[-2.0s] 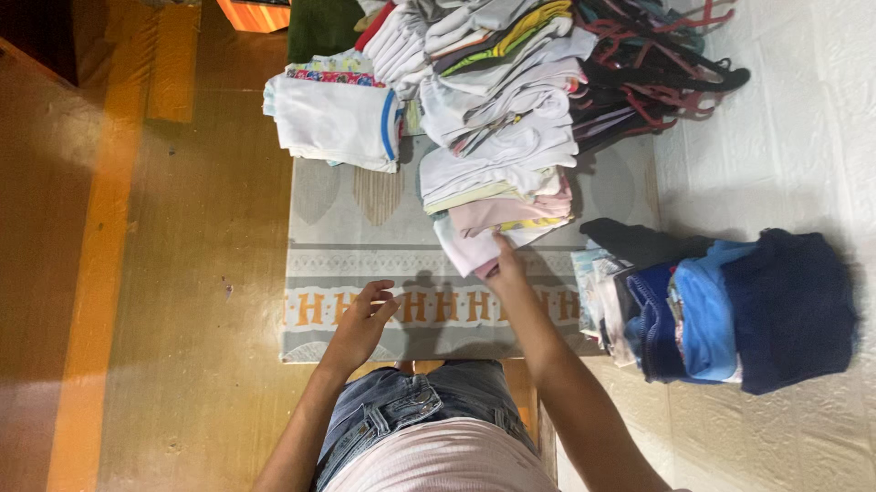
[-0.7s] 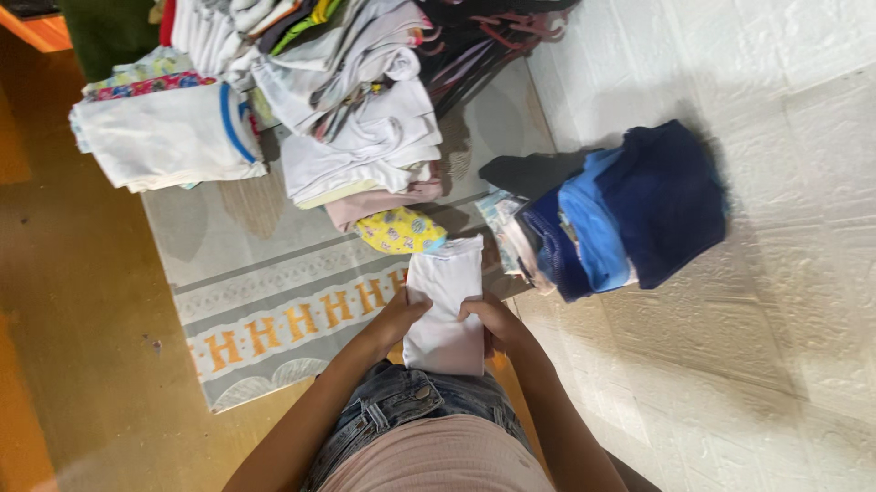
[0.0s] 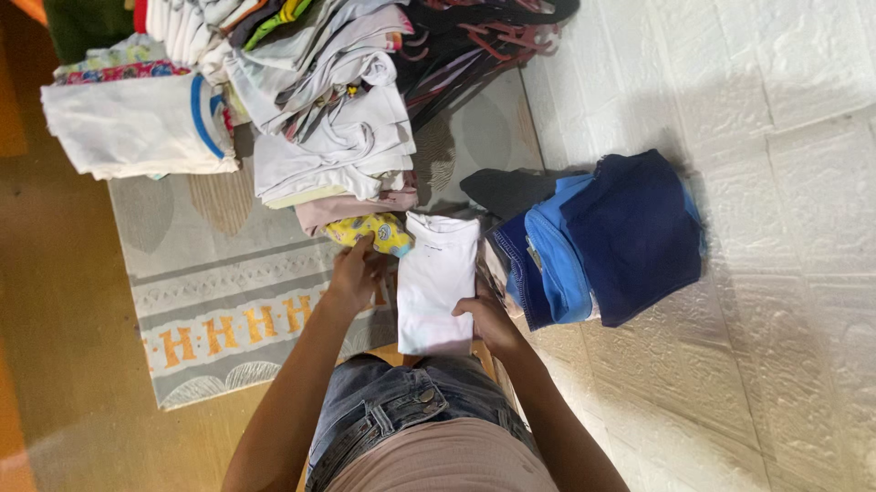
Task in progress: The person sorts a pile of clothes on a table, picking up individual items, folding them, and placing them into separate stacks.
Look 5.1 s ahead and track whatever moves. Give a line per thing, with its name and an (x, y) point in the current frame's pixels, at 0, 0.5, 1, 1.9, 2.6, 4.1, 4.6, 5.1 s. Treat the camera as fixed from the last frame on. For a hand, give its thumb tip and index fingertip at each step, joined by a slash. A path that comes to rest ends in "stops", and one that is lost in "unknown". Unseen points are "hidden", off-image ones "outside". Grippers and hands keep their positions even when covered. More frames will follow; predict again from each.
plain white folded shirt: (438, 284) (425, 273) (432, 270) (443, 259) stops
yellow cartoon-print garment: (370, 234) (317, 263) (298, 258) (264, 328) (212, 372) stops
pink folded shirt: (356, 209) (356, 209) (356, 209) (293, 251) (313, 303) (264, 267) stops
white folded shirts with pink collar: hidden hidden hidden hidden hidden (360, 303) (354, 285) (328, 283)
bundle of pale yellow and white garments: (333, 154) (333, 154) (333, 154) (297, 195) (291, 238) (350, 299) (327, 294) (309, 305)
left hand: (372, 233)/(372, 241) (307, 254)/(306, 241) (305, 276)/(292, 260) (276, 337)/(281, 320) (276, 271)/(289, 225) (388, 304)/(398, 263) (369, 337)/(353, 260) (333, 327)/(317, 264)
right hand: (458, 313)/(460, 273) (444, 293)/(445, 280) (422, 285)/(429, 251) (336, 250)/(339, 251) (358, 294)/(355, 297) (442, 276)/(444, 254) (395, 279)/(427, 234) (393, 279)/(395, 245)

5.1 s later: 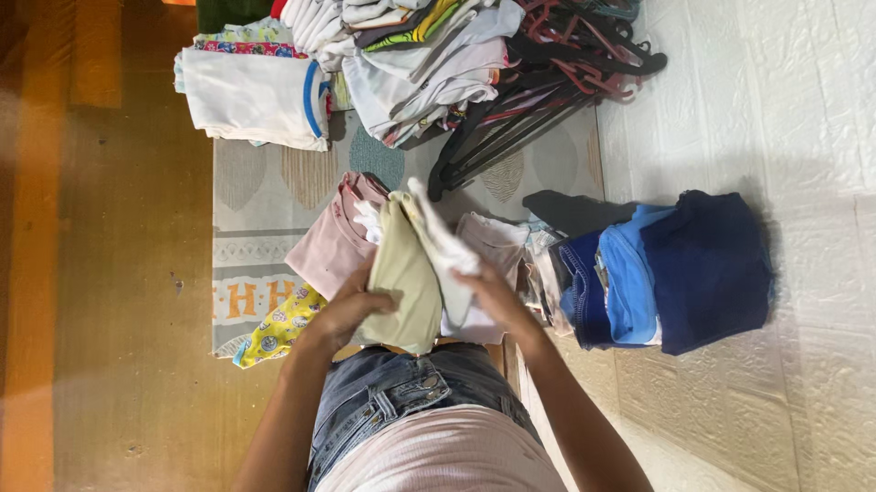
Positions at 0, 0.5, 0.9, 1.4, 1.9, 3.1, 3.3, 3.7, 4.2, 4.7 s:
pink folded shirt: (335, 239) (335, 239) (335, 239) (335, 239) (345, 239) (466, 202) (499, 252) (500, 269) (489, 279) (489, 279)
white folded shirts with pink collar: (443, 250) (481, 266) (476, 267) (439, 297) (439, 297) (439, 297) (439, 297) (439, 297) hidden hidden
bundle of pale yellow and white garments: (401, 273) (358, 233) (329, 239) (190, 239) outside outside (150, 269) (307, 262) (316, 275) (89, 334)
left hand: (394, 307)/(384, 247) (344, 287)/(341, 240) (357, 273)/(349, 250) (305, 261)/(312, 253) (168, 296)/(179, 284) (251, 261)/(258, 248) (287, 244)/(291, 231) (315, 237)/(318, 224) (311, 255)/(310, 244) (244, 275)/(240, 253)
right hand: (454, 274)/(455, 244) (497, 317)/(492, 316) (511, 313)/(498, 310) (459, 339)/(470, 365) (371, 254)/(384, 270) (520, 252)/(508, 229) (498, 297)/(486, 283) (508, 324)/(489, 298) (474, 347)/(480, 324) (432, 299)/(447, 269)

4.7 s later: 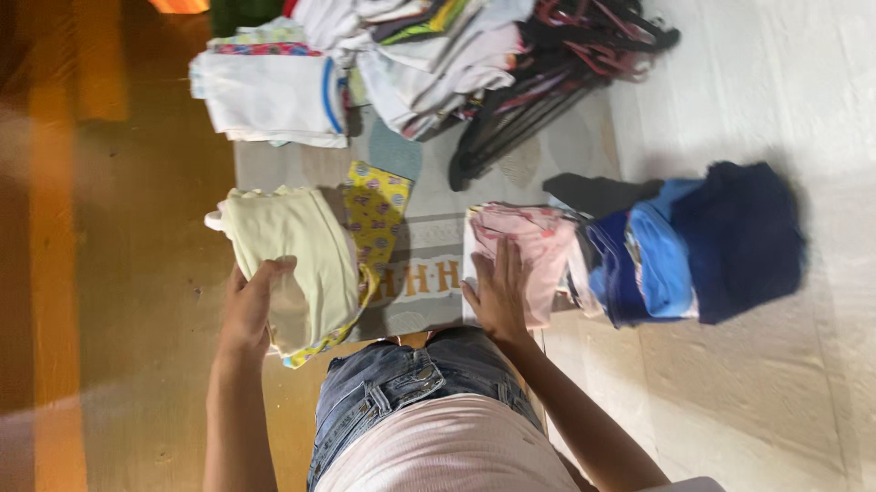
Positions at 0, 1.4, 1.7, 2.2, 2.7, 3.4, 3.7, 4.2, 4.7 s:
yellow cartoon-print garment: (372, 232) (432, 237) (380, 211) (324, 258) (311, 224) (347, 275) (359, 295) (523, 266) (528, 259)
bundle of pale yellow and white garments: (292, 267) (343, 245) (341, 235) stops
left hand: (286, 267)/(279, 247) (333, 263)/(326, 247) (311, 268)/(292, 246) (343, 305)/(340, 292) (317, 235)/(302, 211) (343, 312)/(312, 304) (364, 313)/(361, 297) (505, 318)/(490, 278) (508, 336)/(495, 295)
right hand: (461, 286)/(474, 256) (487, 223)/(468, 213) (421, 205)/(410, 194) (359, 311)/(352, 297) (357, 235)/(347, 218) (376, 298)/(390, 292) (387, 316)/(379, 290) (535, 280)/(545, 250) (509, 292)/(522, 253)

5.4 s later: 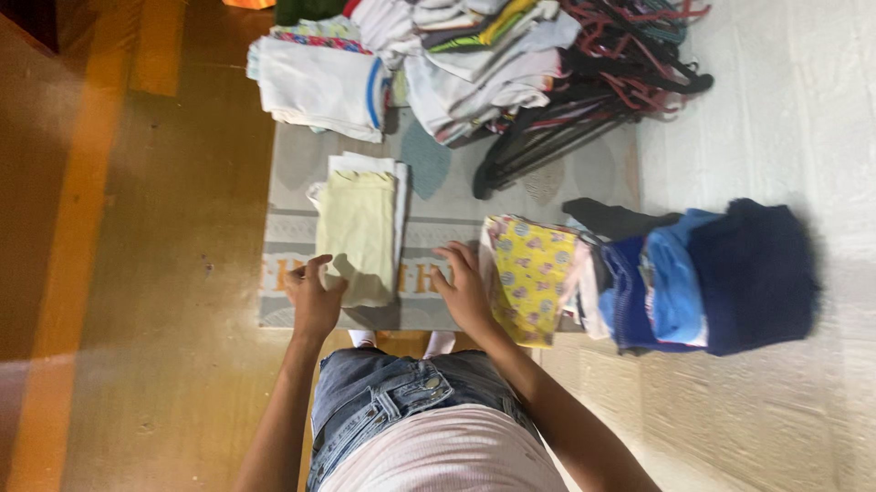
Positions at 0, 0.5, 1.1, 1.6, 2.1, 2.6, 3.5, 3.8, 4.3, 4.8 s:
bundle of pale yellow and white garments: (360, 232) (344, 258) (336, 250) (336, 250) (336, 250) (336, 250) (336, 250) (336, 250) (336, 250) (346, 251)
white shirt with blue collar: (320, 89) (320, 89) (337, 103) (331, 112) (401, 225) (499, 297) (524, 278) (518, 274) (528, 270) (535, 275)
left hand: (345, 284)/(325, 259) (331, 283)/(318, 277) (289, 214)/(286, 203) (277, 212)/(285, 206) (358, 196)/(371, 199) (493, 299)/(492, 269) (529, 273)/(484, 246) (515, 282)/(487, 254) (433, 265)/(433, 248) (342, 276)/(332, 274)
right hand: (435, 276)/(440, 250) (384, 266)/(388, 252) (356, 123)/(346, 142) (363, 124)/(358, 118) (408, 234)/(402, 221) (522, 300)/(547, 276) (543, 277)/(557, 258) (537, 272)/(564, 254) (522, 278)/(541, 247) (356, 252)/(387, 244)

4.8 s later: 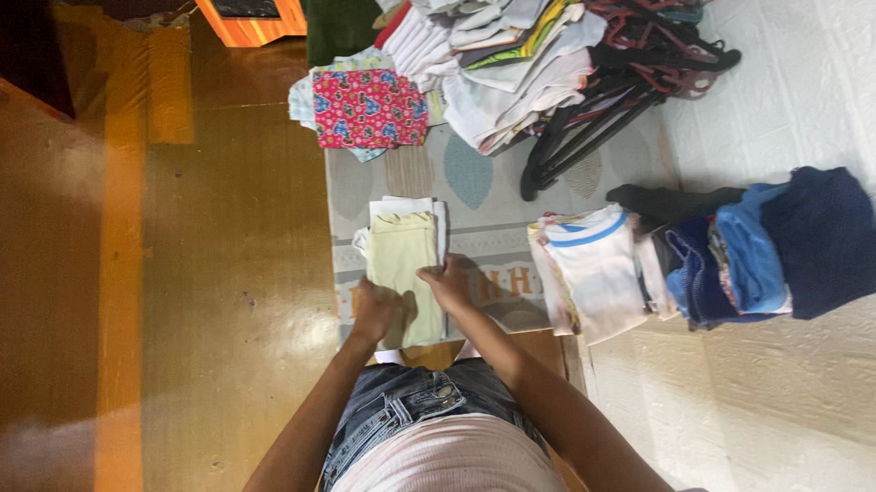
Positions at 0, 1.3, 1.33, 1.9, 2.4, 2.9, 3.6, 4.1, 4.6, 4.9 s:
bundle of pale yellow and white garments: (405, 273) (482, 282) (483, 283) (440, 266) (460, 266) (441, 265) (443, 288) stops
red patterned shirt with yellow collar: (370, 108) (370, 108) (370, 108) (370, 108) (370, 108) (370, 108) (370, 108) (376, 110) (399, 169) (402, 186)
white garment with yellow-green print: (359, 63) (359, 63) (359, 63) (359, 63) (359, 63) (359, 63) (359, 63) (360, 67) (370, 127) (371, 146)
light blue striped garment: (301, 102) (301, 102) (301, 102) (301, 102) (301, 102) (301, 102) (301, 102) (299, 106) (331, 195) (346, 218)
left hand: (403, 298)/(393, 297) (473, 319)/(440, 279) (473, 319)/(442, 279) (438, 303)/(432, 275) (447, 302)/(447, 261) (429, 311)/(415, 288) (345, 288)/(342, 271) (325, 282)/(324, 266) (345, 249)/(346, 233) (363, 219)/(353, 201)
right hand: (418, 274)/(441, 261) (512, 293)/(516, 288) (511, 292)/(516, 286) (463, 280)/(445, 262) (481, 256)/(461, 258) (463, 280)/(480, 250) (389, 142)/(388, 146) (395, 132)/(397, 141) (424, 179)/(425, 173) (429, 202)/(430, 198)

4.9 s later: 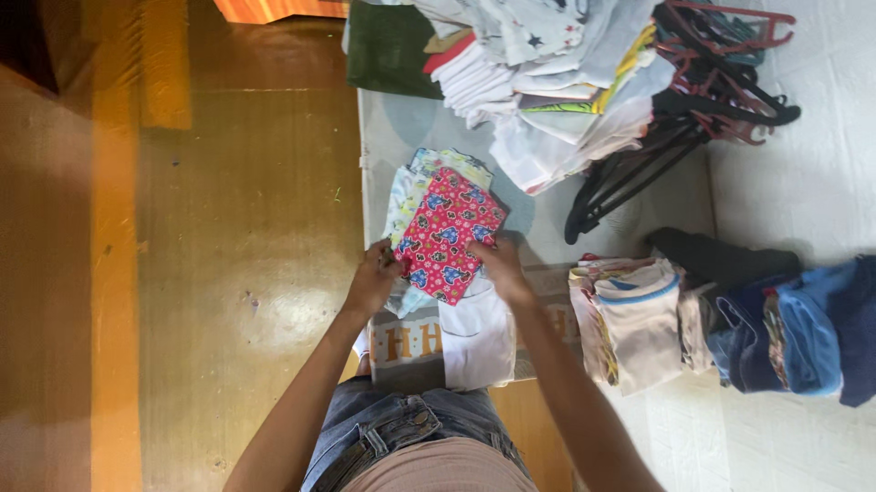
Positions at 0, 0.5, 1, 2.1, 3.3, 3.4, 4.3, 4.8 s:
red patterned shirt with yellow collar: (449, 235) (450, 226) (481, 227) (682, 339) (687, 347) (687, 347) hidden hidden
white garment with yellow-green print: (418, 191) (409, 201) (434, 225) (449, 231) (519, 270) (528, 281) (624, 309) (642, 317)
light blue striped garment: (407, 291) (404, 296) (417, 234) stops
left hand: (402, 262)/(388, 239) (389, 271)/(385, 256) (419, 244)/(380, 222) (447, 292)/(456, 255) (576, 367)/(587, 343) (553, 340)/(562, 321) (641, 307)/(638, 294) (644, 305)/(647, 266)
right hand: (469, 243)/(469, 237) (411, 285)/(423, 236) (492, 253)/(478, 245) (661, 359)/(707, 348) (568, 310)/(560, 301) (563, 341)/(562, 320) (691, 378)/(691, 361) (687, 381)/(728, 380)

